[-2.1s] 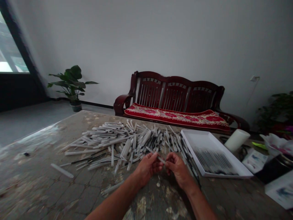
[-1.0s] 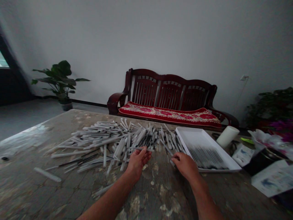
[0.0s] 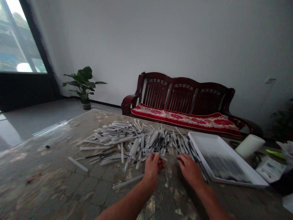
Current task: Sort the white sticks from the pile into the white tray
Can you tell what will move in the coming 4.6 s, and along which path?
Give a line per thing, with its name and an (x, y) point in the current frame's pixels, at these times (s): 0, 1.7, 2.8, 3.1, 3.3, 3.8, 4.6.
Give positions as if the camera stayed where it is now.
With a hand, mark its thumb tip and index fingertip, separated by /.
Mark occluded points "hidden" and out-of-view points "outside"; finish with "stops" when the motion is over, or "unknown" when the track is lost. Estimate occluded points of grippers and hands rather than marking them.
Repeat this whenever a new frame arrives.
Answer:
translucent white pen barrel: (156, 156) hidden (159, 155) (160, 155) (161, 155) (162, 157) (163, 158)
right hand: (180, 159)/(175, 159) (144, 146)/(142, 145) (173, 159)/(174, 157) (172, 159)/(172, 158) (172, 160)/(172, 158) (175, 158)/(174, 166) (175, 158)/(174, 166)

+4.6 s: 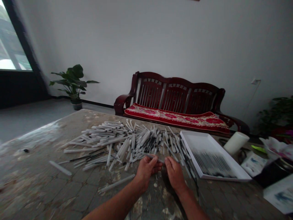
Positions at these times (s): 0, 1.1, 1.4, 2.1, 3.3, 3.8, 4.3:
translucent white pen barrel: (153, 158) (149, 151) (144, 149) (144, 150) (151, 152) (153, 155) (153, 153)
left hand: (159, 156)/(157, 158) (153, 155)/(155, 154) (149, 148)/(149, 148) (149, 148)/(148, 148) (154, 150)/(152, 152) (157, 153)/(155, 154) (154, 151)/(154, 152)
right hand: (165, 158)/(164, 166) (166, 157)/(161, 153) (160, 159)/(153, 151) (159, 159)/(154, 154) (162, 159)/(159, 157) (160, 162)/(161, 162) (165, 154)/(161, 161)

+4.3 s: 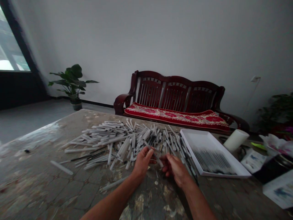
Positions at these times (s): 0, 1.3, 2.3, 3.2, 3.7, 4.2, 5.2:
translucent white pen barrel: (153, 151) (154, 158) (205, 156) hidden hidden hidden hidden
translucent white pen barrel: hidden hidden hidden (150, 155) (151, 149) (148, 148) (153, 147)
left hand: (154, 149)/(154, 150) (157, 151)/(158, 154) (163, 158)/(162, 161) (156, 161)/(160, 161) (157, 152)/(158, 154) (154, 148)/(153, 151) (157, 153)/(158, 154)
right hand: (166, 152)/(161, 159) (166, 158)/(161, 148) (202, 158)/(200, 155) (176, 153)/(177, 154) (162, 157)/(161, 160) (166, 154)/(165, 159) (166, 156)/(162, 153)

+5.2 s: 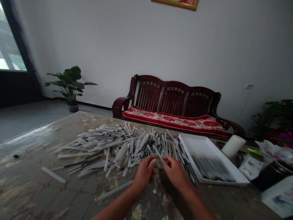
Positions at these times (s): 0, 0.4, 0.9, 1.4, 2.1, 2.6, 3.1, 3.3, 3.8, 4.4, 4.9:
translucent white pen barrel: (152, 153) (148, 157) (147, 156) (143, 155) (143, 155) (151, 159) (147, 155) (147, 155) (149, 155) stops
left hand: (156, 160)/(157, 160) (153, 155)/(152, 159) (150, 154)/(150, 156) (144, 153)/(144, 154) (145, 153)/(145, 154) (154, 156)/(154, 159) (150, 154)/(149, 156) (149, 154)/(149, 156) (150, 155)/(150, 156) (152, 156)/(151, 156) (154, 156)/(152, 157)
right hand: (165, 163)/(161, 159) (170, 164)/(170, 163) (176, 169)/(175, 168) (171, 186)/(171, 187) (173, 186)/(172, 188) (165, 167)/(165, 167) (178, 158)/(174, 157) (181, 162)/(177, 161) (170, 157)/(167, 156) (163, 158)/(164, 157) (163, 159)/(163, 158)

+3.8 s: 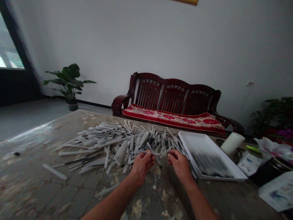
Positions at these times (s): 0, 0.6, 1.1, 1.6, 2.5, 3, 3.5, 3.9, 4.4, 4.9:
translucent white pen barrel: (149, 153) (149, 154) (149, 154) (150, 156) (150, 157) (151, 157) (152, 158) (158, 157) (157, 163) (152, 155)
left hand: (150, 152)/(150, 153) (151, 153)/(151, 153) (154, 153)/(152, 154) (156, 155)/(153, 156) (157, 155)/(154, 157) (158, 156)/(155, 157) (158, 156)/(154, 158) (162, 161)/(160, 160) (162, 161)/(160, 166) (155, 153)/(152, 155)
right hand: (170, 155)/(167, 153) (163, 155)/(164, 154) (163, 156)/(163, 155) (166, 155)/(163, 162) (164, 158)/(163, 165) (164, 159)/(163, 164) (164, 158)/(164, 167) (169, 155)/(168, 164) (174, 159)/(173, 158) (180, 161)/(179, 163)

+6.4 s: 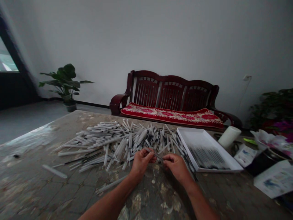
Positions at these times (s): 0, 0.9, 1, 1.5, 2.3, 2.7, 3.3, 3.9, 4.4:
translucent white pen barrel: (153, 153) (170, 174) (173, 169) (197, 154) hidden hidden hidden hidden hidden
translucent white pen barrel: hidden hidden hidden hidden hidden hidden (150, 155) (145, 150) (146, 152)
left hand: (155, 151)/(153, 153) (167, 180)/(176, 178) (166, 179)/(176, 175) (159, 171)/(165, 172) (158, 171)/(164, 171) (152, 160)/(156, 158) (152, 160)/(155, 153) (148, 149)/(150, 153) (147, 148)/(146, 149)
right hand: (163, 161)/(161, 160) (172, 167)/(171, 169) (176, 162)/(174, 165) (198, 150)/(199, 153) (181, 157)/(178, 155) (159, 159)/(160, 158) (161, 152)/(158, 152) (164, 146)/(161, 145) (159, 151)/(158, 152)

